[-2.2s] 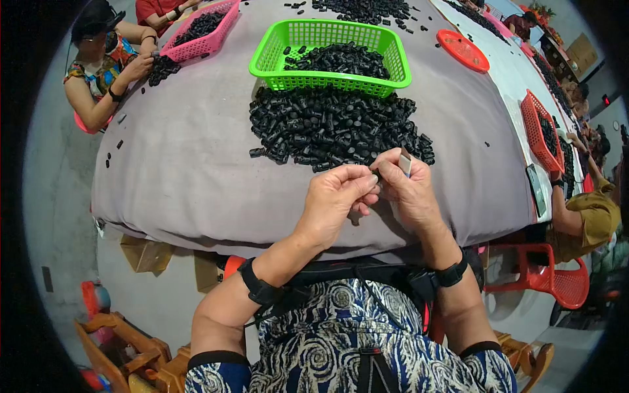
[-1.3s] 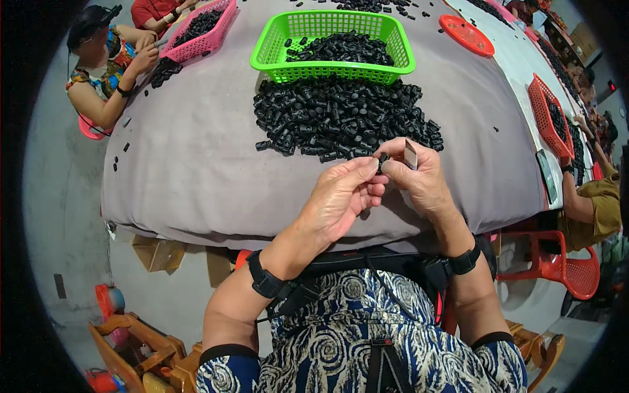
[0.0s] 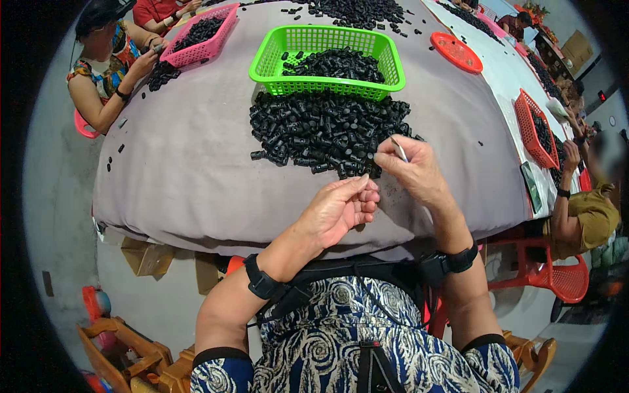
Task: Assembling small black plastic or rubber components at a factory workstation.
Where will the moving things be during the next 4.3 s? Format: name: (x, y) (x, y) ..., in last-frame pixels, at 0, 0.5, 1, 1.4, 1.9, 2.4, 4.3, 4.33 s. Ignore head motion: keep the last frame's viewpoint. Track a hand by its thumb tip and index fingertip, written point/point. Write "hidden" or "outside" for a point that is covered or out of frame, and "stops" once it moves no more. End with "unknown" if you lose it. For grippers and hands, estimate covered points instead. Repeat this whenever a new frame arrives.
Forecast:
small utility knife with silver blade: (400, 150) (427, 92) (421, 158) (414, 163) (408, 162) (390, 159) (399, 162) (400, 162)
small black cylindrical component: hidden hidden hidden hidden (383, 170) (363, 163) (372, 175) (372, 175)
left hand: (363, 177)/(372, 187) (363, 177)/(369, 183) (361, 178)/(368, 184) (363, 178)/(368, 184) (365, 178)/(370, 178) (358, 171)/(362, 166) (361, 177)/(367, 175) (361, 177)/(367, 175)
right hand: (379, 156)/(383, 160) (409, 98)/(407, 98) (413, 167)/(416, 161) (412, 172)/(415, 165) (388, 175)/(393, 176) (370, 165)/(370, 163) (381, 164)/(373, 169) (382, 164)/(374, 170)

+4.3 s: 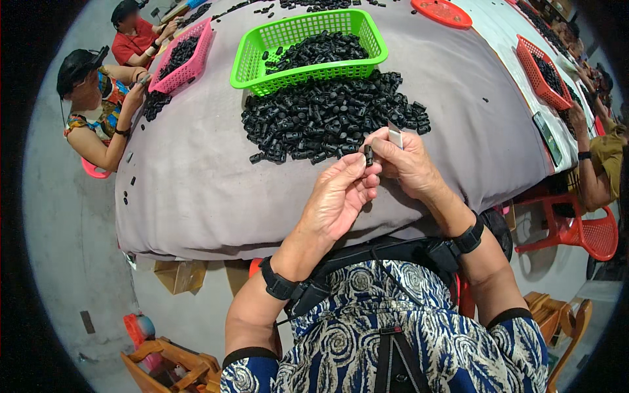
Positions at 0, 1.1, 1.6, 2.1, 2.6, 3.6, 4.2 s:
small utility knife with silver blade: (395, 137) (395, 139) (392, 145) (391, 148) (395, 143) (374, 157) (382, 132)
right hand: (376, 142)/(369, 150) (374, 144)/(372, 154) (369, 151)/(367, 153) (369, 150)/(367, 153) (373, 146)/(373, 156) (375, 161)/(374, 157) (384, 137)/(384, 141)

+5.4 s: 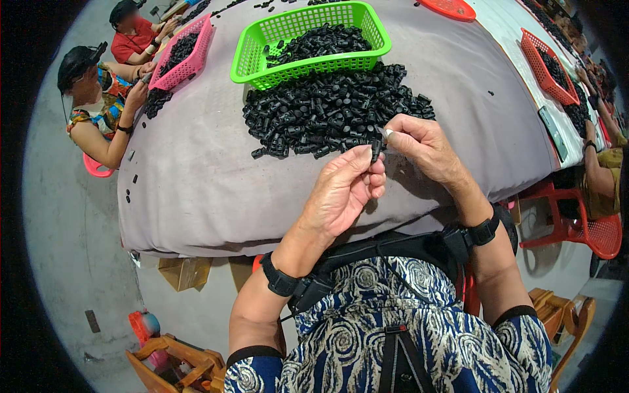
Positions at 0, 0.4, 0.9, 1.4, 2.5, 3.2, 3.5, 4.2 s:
small utility knife with silver blade: (387, 135) (393, 141) (396, 134) (404, 112) hidden hidden hidden (409, 118)
left hand: (367, 151)/(377, 155) (363, 152)/(373, 154) (364, 152)/(373, 156) (353, 148)/(366, 158) (357, 150)/(365, 156) (357, 150)/(365, 156) (361, 150)/(369, 155) (365, 153)/(372, 157)
right hand: (389, 135)/(390, 141) (375, 151)/(374, 147) (380, 138)/(376, 148) (392, 121)/(403, 119) unknown

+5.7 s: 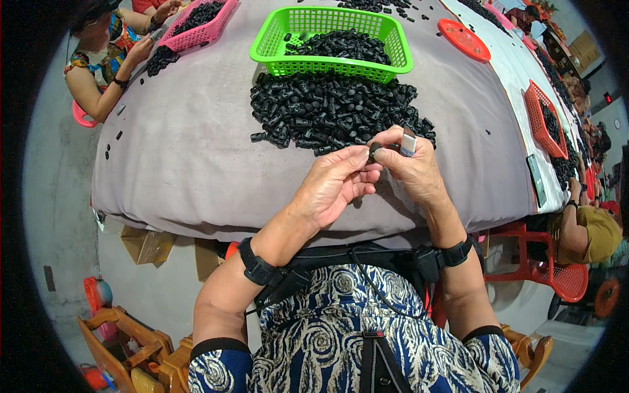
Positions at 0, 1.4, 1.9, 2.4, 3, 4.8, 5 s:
small utility knife with silver blade: (408, 143) (372, 151) (371, 154) (372, 152) (397, 131) (386, 146) (393, 144)
small black cylindrical component: (374, 151) (362, 148) (361, 149) (363, 150) (368, 149) (374, 156) (374, 158)
left hand: (361, 152)/(373, 152) (351, 144)/(358, 147) (351, 144)/(357, 150) (353, 146)/(360, 152) (359, 147)/(368, 153) (363, 152)/(372, 157) (364, 154)/(374, 158)
right hand: (378, 153)/(376, 147) (376, 154)/(375, 156) (373, 157)/(374, 158) (375, 156)/(374, 157) (395, 137)/(393, 139) (376, 153)/(373, 150) (377, 150)/(372, 154)

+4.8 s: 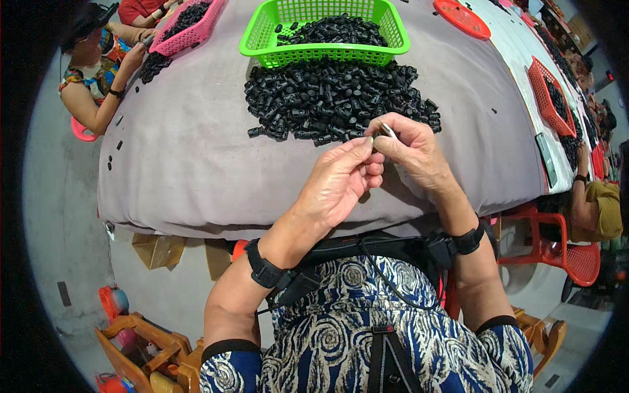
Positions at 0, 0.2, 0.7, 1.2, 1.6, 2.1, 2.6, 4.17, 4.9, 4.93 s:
small utility knife with silver blade: (388, 131) (395, 128) (383, 127) (378, 140) (379, 140) (404, 113) (381, 141) (401, 126) (391, 124) (390, 124)
small black cylindrical component: (375, 141) (376, 144) (369, 136) (365, 134) (367, 137) (374, 140) (367, 136) (376, 145) (369, 136) (368, 136)
left hand: (364, 139)/(374, 143) (365, 140)/(376, 144) (359, 134)/(368, 140) (353, 132)/(360, 136) (357, 133)/(364, 139) (365, 137)/(374, 142) (358, 133)/(364, 138) (367, 140)/(375, 145) (360, 135)/(367, 140) (358, 134)/(365, 139)
right hand: (378, 138)/(374, 136) (378, 136)/(374, 140) (385, 128)/(380, 135) (380, 144)/(380, 142) (380, 146)/(379, 145) (400, 119)/(397, 122) (381, 146)/(379, 142) (380, 132)/(376, 139) (387, 130)/(381, 133) (389, 130)/(383, 132)

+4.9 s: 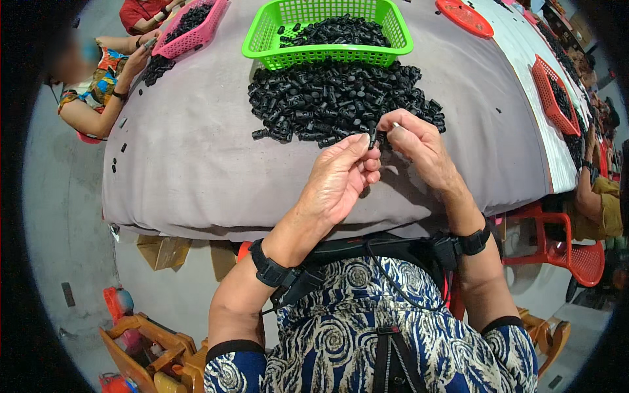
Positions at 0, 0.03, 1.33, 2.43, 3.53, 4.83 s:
small utility knife with silver blade: (395, 126) (393, 126) (397, 121) (385, 136) (400, 124) (394, 130)
right hand: (390, 132)/(385, 134) (393, 131)/(387, 134) (398, 125)/(396, 125) (387, 143)/(388, 139) (401, 129)/(401, 132) (395, 134)/(396, 135)

